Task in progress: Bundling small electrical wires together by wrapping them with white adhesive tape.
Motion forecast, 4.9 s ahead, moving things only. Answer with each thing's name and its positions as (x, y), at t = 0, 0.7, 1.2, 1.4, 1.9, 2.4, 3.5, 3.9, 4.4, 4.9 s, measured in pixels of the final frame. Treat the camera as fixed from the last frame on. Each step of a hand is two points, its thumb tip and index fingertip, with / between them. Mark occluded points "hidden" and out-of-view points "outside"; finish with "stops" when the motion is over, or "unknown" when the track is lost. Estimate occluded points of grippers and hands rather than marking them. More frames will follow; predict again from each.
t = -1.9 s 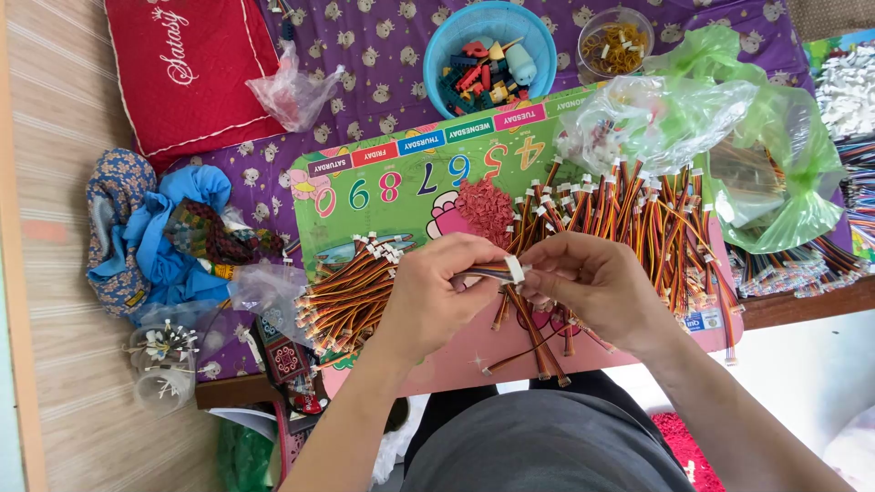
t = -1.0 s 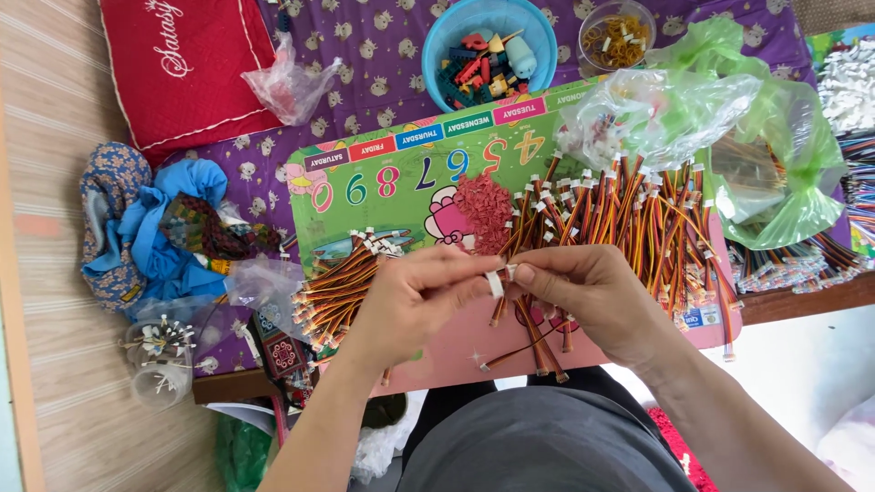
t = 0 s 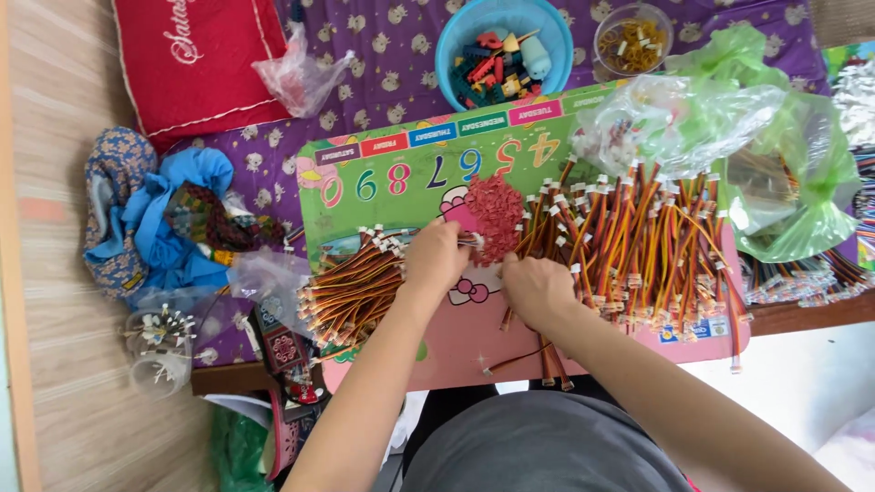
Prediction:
short multicolour cable with wide white connector: (468, 241) (468, 242) (497, 256) (504, 272) (499, 272) (507, 294) (387, 266) (480, 209) (472, 212) (492, 220)
orange-red wire with small white plugs: (539, 335) (530, 325) (528, 294) (494, 277) (481, 275) (486, 287) (362, 285) hidden hidden hidden
orange-red wire with small white plugs: hidden hidden hidden hidden hidden hidden hidden (622, 223) (550, 261) (490, 273)
left hand: (468, 249)/(462, 244) (484, 253)/(484, 237) (525, 261)/(519, 245) (524, 278)/(525, 257) (511, 287)/(514, 261) (513, 293)/(528, 272) (405, 268)/(393, 256) (478, 213)/(477, 213) (480, 229)/(480, 215) (502, 236)/(509, 218)
right hand: (521, 283)/(518, 274) (519, 285)/(514, 278) (525, 261)/(517, 263) (529, 261)/(519, 265) (540, 282)/(521, 242) (526, 279)/(516, 284) (627, 174)/(635, 168) (638, 179)/(632, 176) (578, 225)/(562, 228) (512, 239)/(506, 238)

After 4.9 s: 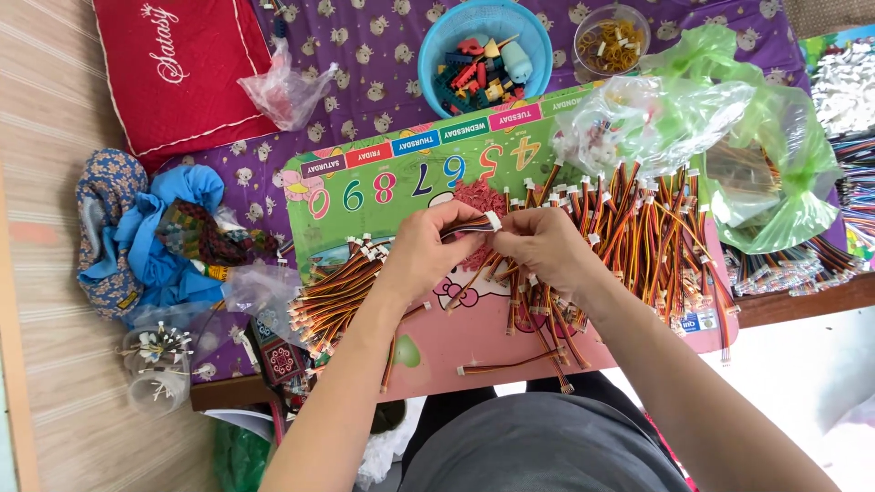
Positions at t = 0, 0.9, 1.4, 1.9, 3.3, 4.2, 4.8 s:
short multicolour cable with wide white connector: (473, 225) (481, 257) (486, 267) (381, 272) (475, 229) (479, 279) (477, 286)
orange-red wire with small white plugs: (474, 277) (469, 254) (470, 261) (355, 284) hidden hidden hidden
orange-red wire with small white plugs: hidden hidden hidden (590, 244) (520, 289) (460, 242) (452, 261)
left hand: (484, 240)/(489, 223) (477, 258)/(489, 242) (490, 272)/(499, 251) (397, 270)/(393, 265) (492, 239)/(495, 234) (477, 288)/(500, 270) (460, 291)/(506, 264)
right hand: (494, 243)/(489, 242) (504, 251)/(492, 249) (508, 259)/(491, 252) (598, 208)/(578, 208) (494, 245)/(489, 259) (520, 281)/(516, 253) (508, 279)/(490, 291)

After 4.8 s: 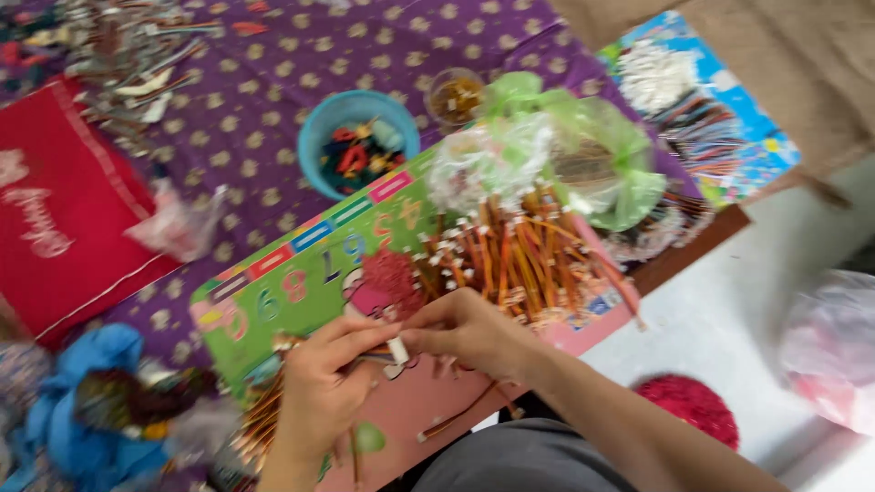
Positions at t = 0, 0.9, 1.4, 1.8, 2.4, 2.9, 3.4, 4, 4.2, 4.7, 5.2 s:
short multicolour cable with wide white connector: (381, 354) (396, 354) (317, 378) (352, 354) (378, 307) (379, 290) (403, 320) (399, 344) (404, 338) (397, 353) (401, 352)
orange-red wire with small white plugs: (349, 342) (365, 357) (288, 402) hidden hidden hidden hidden hidden hidden hidden hidden
orange-red wire with small white plugs: (462, 411) (462, 411) (462, 411) (470, 393) (472, 374) (476, 346) (472, 346) (428, 360) stops
left hand: (370, 364)/(399, 325) (400, 359)/(400, 332) (331, 371)/(327, 360) (353, 362)/(351, 344) (378, 321)/(380, 311) (397, 299)/(398, 290) (413, 328)/(418, 297) (401, 351)/(416, 323) (406, 346)/(411, 326) (395, 363)/(409, 336) (422, 391)/(411, 326)
right hand: (401, 339)/(394, 354) (404, 351)/(399, 363) (489, 376)/(487, 370) (426, 430)/(422, 432) (429, 383)/(400, 385) (437, 308)/(440, 313) (420, 306)/(422, 322) (417, 325)/(421, 344) (415, 329)/(411, 344) (418, 336)/(414, 357) (424, 329)/(410, 340)

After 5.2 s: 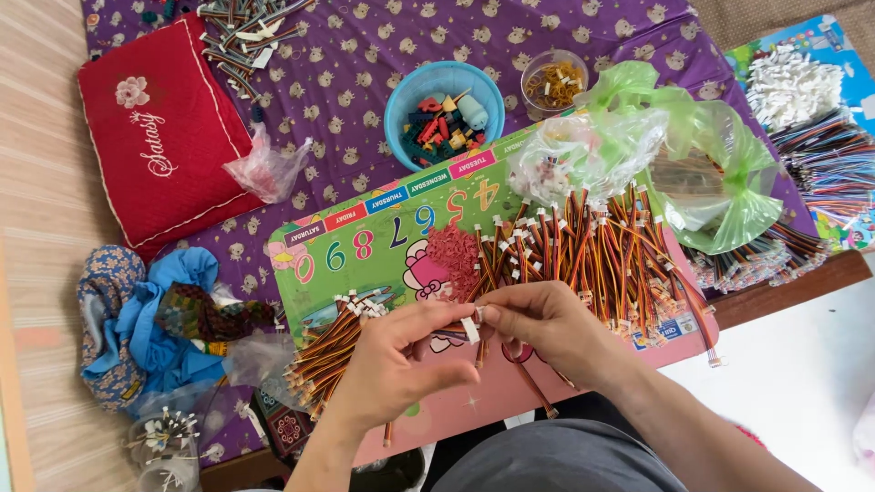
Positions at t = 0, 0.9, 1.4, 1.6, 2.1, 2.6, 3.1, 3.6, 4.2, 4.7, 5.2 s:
short multicolour cable with wide white connector: (458, 331) (369, 324) (439, 275) (448, 274) (422, 272) (436, 297) (426, 293) (429, 308) (440, 330) (446, 325) (456, 346)
orange-red wire with small white plugs: (481, 342) (343, 345) hidden hidden hidden hidden hidden hidden hidden hidden hidden
orange-red wire with small white plugs: hidden hidden (556, 248) (544, 255) (449, 327) (370, 313) (367, 313) (370, 313) (373, 310) (376, 311) (382, 326)
left hand: (472, 373)/(472, 308) (387, 326)/(378, 317) (438, 284)/(439, 276) (447, 288)/(442, 277) (427, 285)/(431, 264) (439, 301)/(448, 282) (438, 297)/(444, 273) (450, 321)/(451, 293) (447, 320)/(450, 293) (458, 343)/(466, 299) (466, 349)/(466, 326)
right hand: (483, 314)/(466, 321) (560, 209)/(560, 197) (562, 203)/(562, 199) (574, 221)/(563, 206) (462, 276)/(463, 289) (453, 288)/(449, 291) (448, 281)/(441, 289) (462, 293)/(453, 292) (461, 299)/(466, 322) (470, 306)/(459, 317) (468, 333)/(464, 354)

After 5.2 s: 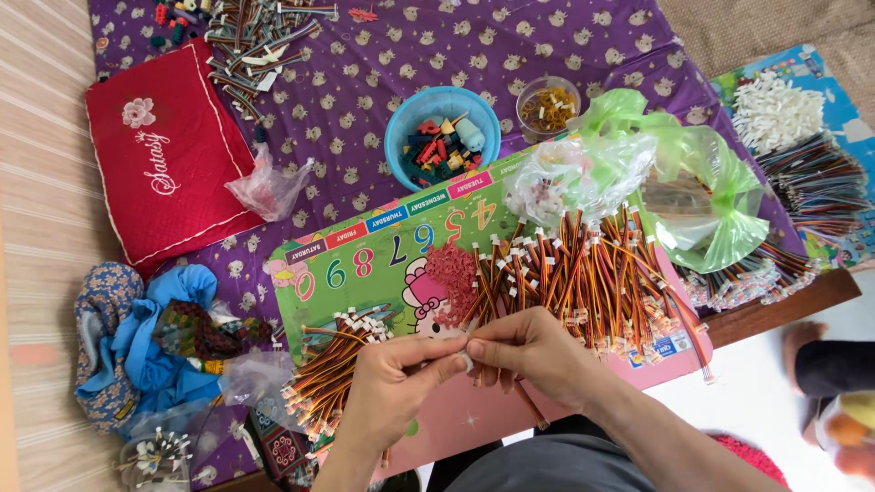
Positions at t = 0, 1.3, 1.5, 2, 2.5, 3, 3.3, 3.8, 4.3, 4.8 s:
short multicolour cable with wide white connector: (457, 361) (445, 297) (444, 292) (447, 287) (459, 319) (451, 334) (456, 353) (459, 352) (467, 358) (377, 348)
orange-red wire with small white plugs: (383, 342) (337, 293) stops
orange-red wire with small white plugs: hidden (531, 288) (534, 308) (463, 356) (452, 365) (424, 329) (423, 341) (429, 343) (432, 358) (350, 365)
left hand: (466, 364)/(467, 341) (434, 290)/(436, 285) (434, 293)/(436, 284) (458, 296)/(467, 279) (471, 321)/(480, 306) (446, 348)/(466, 319) (457, 354)/(469, 329) (482, 404)/(469, 324) (474, 361)/(474, 344) (393, 349)/(385, 339)
right hand: (468, 348)/(465, 369) (547, 244)/(542, 236) (542, 266)/(532, 259) (476, 293)/(469, 310) (481, 310)/(474, 320) (484, 329)/(471, 307) (474, 341)/(468, 349) (478, 337)/(462, 335) (472, 352)/(471, 372) (590, 212)/(584, 206)

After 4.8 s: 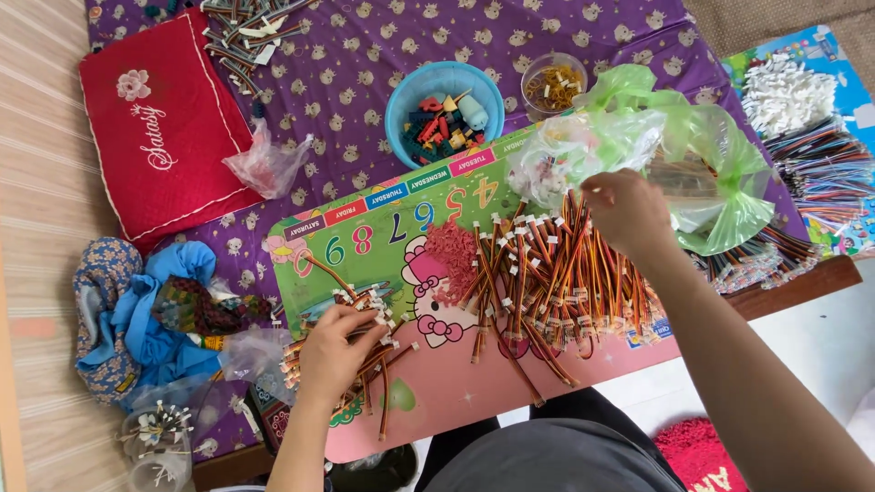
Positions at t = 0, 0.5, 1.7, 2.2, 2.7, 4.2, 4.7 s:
short multicolour cable with wide white connector: (369, 325) (405, 265) (454, 277) (468, 302) (458, 297) (423, 241) (421, 247)
orange-red wire with small white plugs: (585, 230) (585, 246) (470, 290) (410, 278) (425, 279) hidden hidden
orange-red wire with small white plugs: hidden hidden hidden hidden hidden (591, 276) (543, 299)
left hand: (386, 327)/(377, 317) (418, 273)/(414, 269) (471, 291)/(474, 264) (461, 296)/(481, 266) (480, 338)/(475, 263) (425, 243)/(425, 241) (420, 251)/(417, 249)
right hand: (588, 192)/(582, 186) (597, 217)/(593, 201) (504, 279)/(498, 253) (489, 287)/(478, 297) (487, 290)/(473, 294) (599, 245)/(589, 235) (589, 260)/(585, 263)

